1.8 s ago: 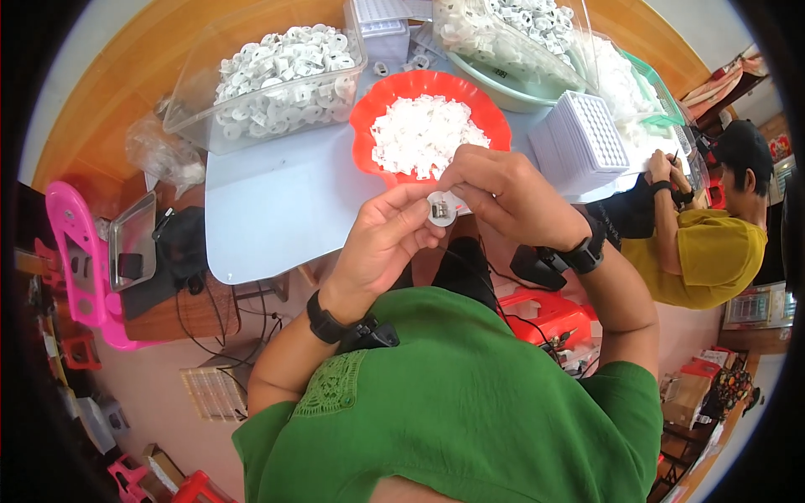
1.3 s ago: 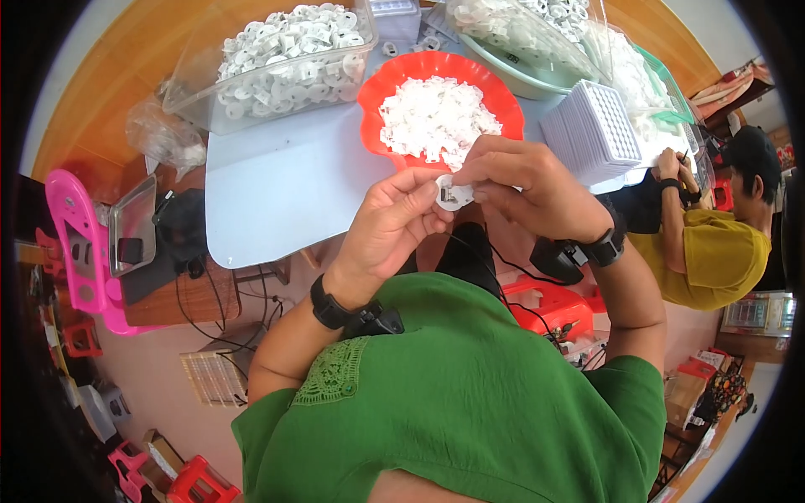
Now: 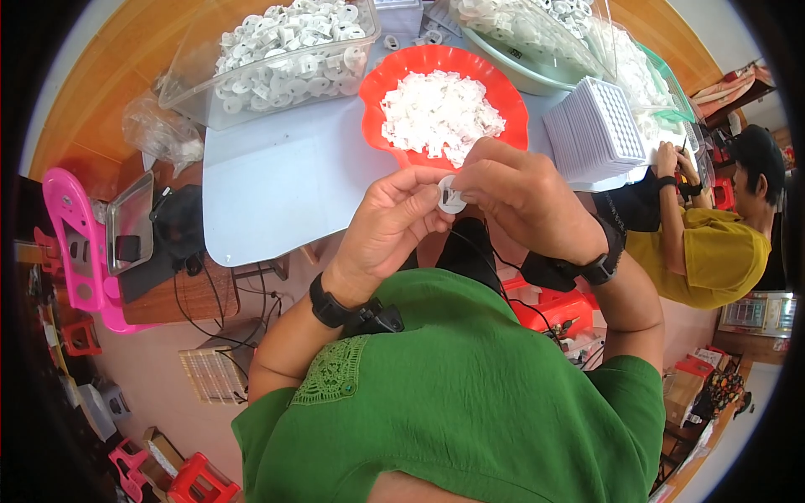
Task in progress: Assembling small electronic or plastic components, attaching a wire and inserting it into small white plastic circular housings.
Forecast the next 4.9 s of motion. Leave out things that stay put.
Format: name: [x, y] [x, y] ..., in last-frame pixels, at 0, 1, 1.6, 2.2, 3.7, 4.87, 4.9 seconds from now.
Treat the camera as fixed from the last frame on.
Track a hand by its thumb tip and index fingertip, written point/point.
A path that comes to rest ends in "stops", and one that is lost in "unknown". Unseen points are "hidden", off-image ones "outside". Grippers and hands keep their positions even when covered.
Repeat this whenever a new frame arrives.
white round LED housing: [452, 195] [449, 192] [396, 129] hidden hidden hidden hidden
left hand: [430, 187]/[452, 177] [443, 197]/[454, 175] [381, 125]/[392, 109] [388, 175]/[393, 150] [417, 193]/[423, 168] [478, 180]/[466, 113] [485, 187]/[470, 115]
right hand: [474, 201]/[473, 193] [460, 192]/[467, 181] [505, 192]/[511, 174] [545, 4]/[539, 1] [573, 2]/outside [566, 92]/[553, 104] [553, 108]/[540, 119]

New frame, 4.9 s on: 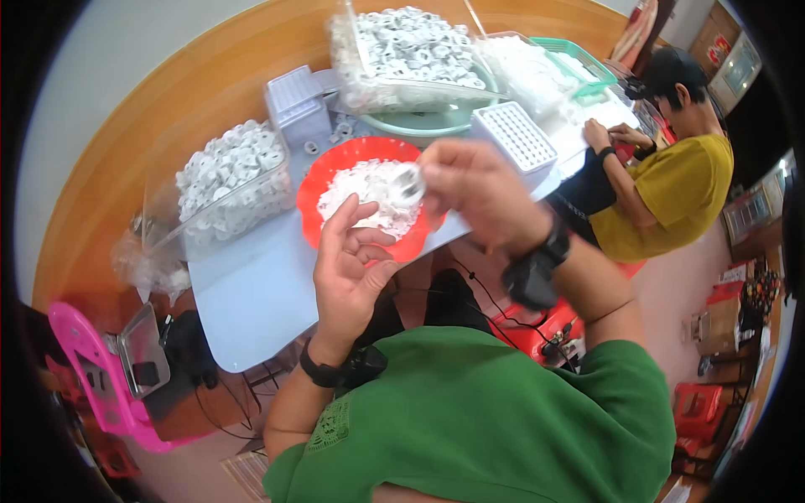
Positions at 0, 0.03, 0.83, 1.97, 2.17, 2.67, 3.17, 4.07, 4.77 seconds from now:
white round LED housing: [407, 185] [407, 196] [397, 228] [382, 238] [385, 240] [401, 252] [412, 259] [375, 265] [364, 275]
white plastic button-cell tray: [517, 136] [517, 136] [517, 136] [517, 136] [517, 136] [517, 136] [517, 136] [521, 135] [532, 121]
left hand: [392, 255]/[370, 204] [400, 258]/[372, 205] [385, 233]/[397, 216] [368, 246]/[377, 217] [371, 249]/[380, 222] [391, 261]/[400, 239] [405, 265]/[411, 245] [364, 271]/[371, 254] [353, 281]/[360, 263]
right hand: [435, 156]/[431, 170] [431, 173]/[425, 186] [502, 124]/[503, 123] [500, 107]/[505, 105] [495, 111]/[493, 108] [415, 252]/[420, 246] [424, 261]/[428, 255] [531, 176]/[534, 169] [581, 161]/[583, 161]

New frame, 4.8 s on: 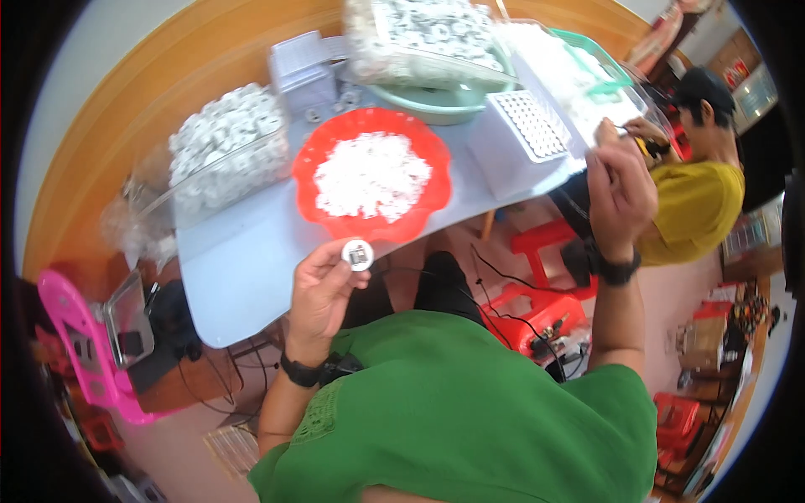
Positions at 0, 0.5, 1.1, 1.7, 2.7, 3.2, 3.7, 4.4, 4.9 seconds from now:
white round LED housing: [357, 255] [307, 279] [292, 290] [315, 275] [380, 240] [406, 247] [402, 254] stops
white plastic button-cell tray: [550, 107] [315, 101] [290, 44] [312, 50] [312, 50] [312, 50] hidden hidden hidden
silver button cell battery: hidden hidden hidden hidden [532, 151] [420, 242] [405, 254] hidden hidden
left hand: [345, 260]/[354, 242] [296, 289]/[306, 267] [284, 299]/[291, 279] [302, 282]/[315, 262] [364, 244]/[379, 225] [391, 253]/[403, 230] [394, 264]/[401, 239] [401, 262]/[409, 241] [401, 264]/[406, 245]
right hand: [596, 155]/[599, 155] [358, 105]/[364, 110] [307, 64]/[309, 61] [572, 114]/[568, 112] [539, 154]/[540, 150] [434, 246]/[438, 239] [421, 259]/[426, 253] [421, 251]/[430, 247] [412, 250]/[423, 240]

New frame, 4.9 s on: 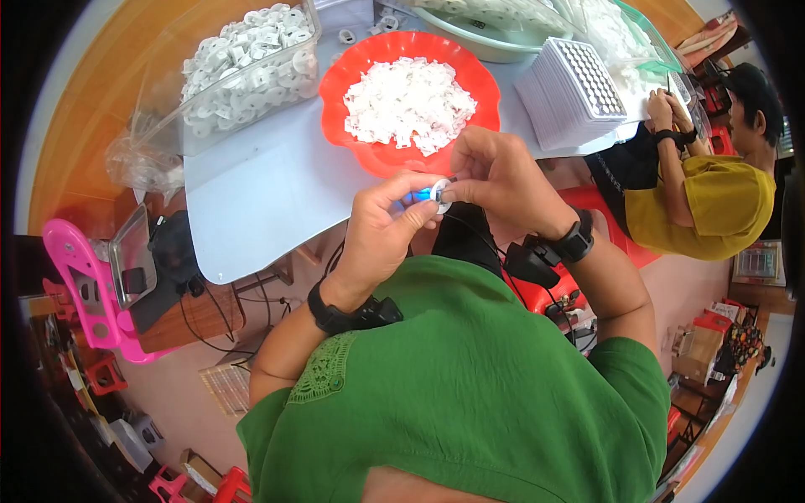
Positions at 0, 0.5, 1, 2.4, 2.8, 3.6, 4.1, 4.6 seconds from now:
white round LED housing: [438, 195] [428, 198] [423, 200] [431, 199] [436, 207] [397, 182] [352, 187] [355, 188]
left hand: [435, 203]/[443, 182] [430, 211]/[431, 173] [430, 217]/[420, 165] [444, 212]/[437, 191] [445, 222]/[439, 201] [375, 183]/[395, 167] [329, 193]/[347, 175] [334, 192]/[352, 176]
right hand: [449, 188]/[463, 178] [443, 201]/[446, 193] [449, 207]/[448, 197] [461, 216]/[458, 206] [457, 223]/[457, 215] [500, 117]/[499, 112] [450, 112]/[450, 109] [448, 110]/[455, 107]

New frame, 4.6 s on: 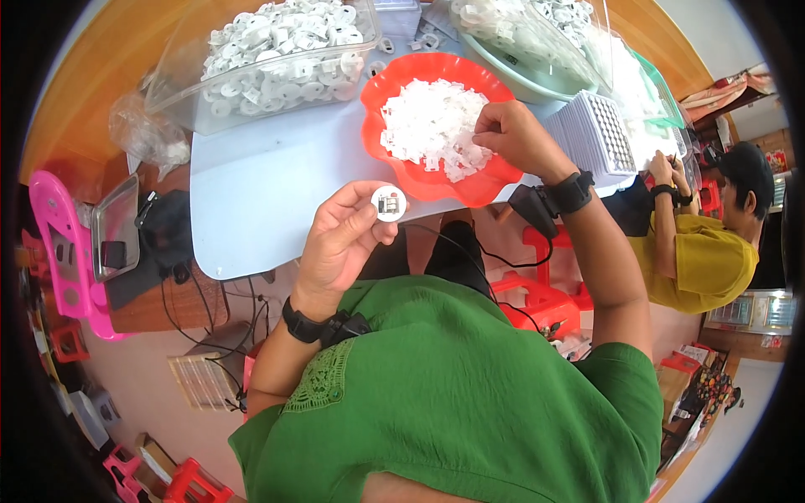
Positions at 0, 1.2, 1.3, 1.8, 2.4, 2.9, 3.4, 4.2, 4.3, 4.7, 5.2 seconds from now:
white round LED housing: [389, 204] [408, 211] [413, 211] [422, 212] [423, 210] [424, 211] [425, 216] [430, 220] [428, 220] [430, 219] [433, 226]
small white plastic cover: hidden [477, 164] [473, 173] [474, 195] [477, 198] [485, 196] [487, 206] [454, 214] [453, 217] [444, 225] [438, 229]
left hand: [368, 205]/[385, 191] [388, 210]/[407, 196] [392, 211]/[412, 196] [401, 212]/[421, 197] [402, 209]/[423, 196] [403, 208]/[421, 191] [406, 215]/[425, 196] [415, 224]/[429, 200] [414, 224]/[428, 200] [414, 225]/[429, 199] [422, 230]/[436, 204]
right hand: [479, 142]/[485, 139] [485, 174]/[476, 158] [479, 182]/[475, 172] [479, 198]/[466, 178] [479, 194]/[472, 184] [489, 214]/[478, 193] [491, 214]/[484, 206] [474, 213]/[463, 204] [473, 215]/[465, 209] [466, 221]/[457, 216] [459, 230]/[447, 222]

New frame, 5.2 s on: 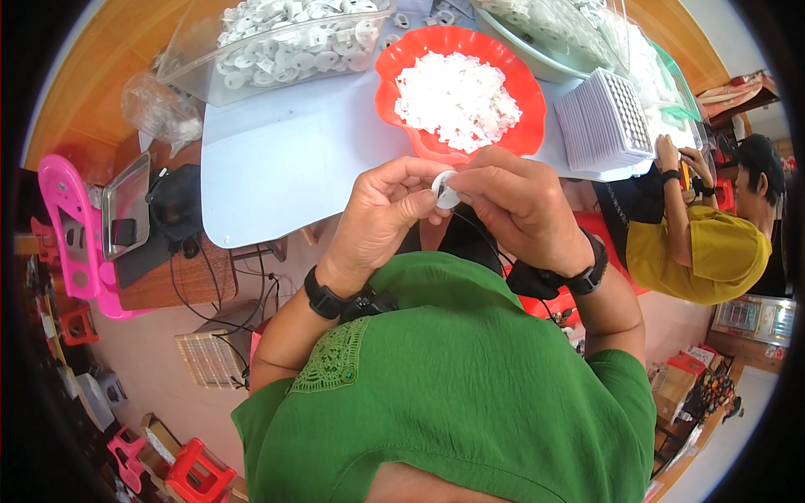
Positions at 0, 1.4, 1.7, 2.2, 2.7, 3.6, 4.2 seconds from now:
white round LED housing: [447, 190] [445, 177] [442, 176] [442, 174] [450, 171] [425, 158] hidden
small white plastic cover: [452, 192] [448, 179] [443, 177] [443, 176] [451, 171] [426, 160] hidden
left hand: [435, 194]/[450, 170] [440, 180]/[453, 159] [440, 176]/[451, 157] [437, 176]/[447, 153] [445, 176]/[456, 156] [419, 149]/[431, 136] [349, 81]/[356, 51]
right hand: [474, 196]/[461, 185] [465, 181]/[475, 180] [455, 185]/[469, 184] [462, 178]/[467, 173] [467, 174]/[476, 174] [477, 167]/[478, 163] outside

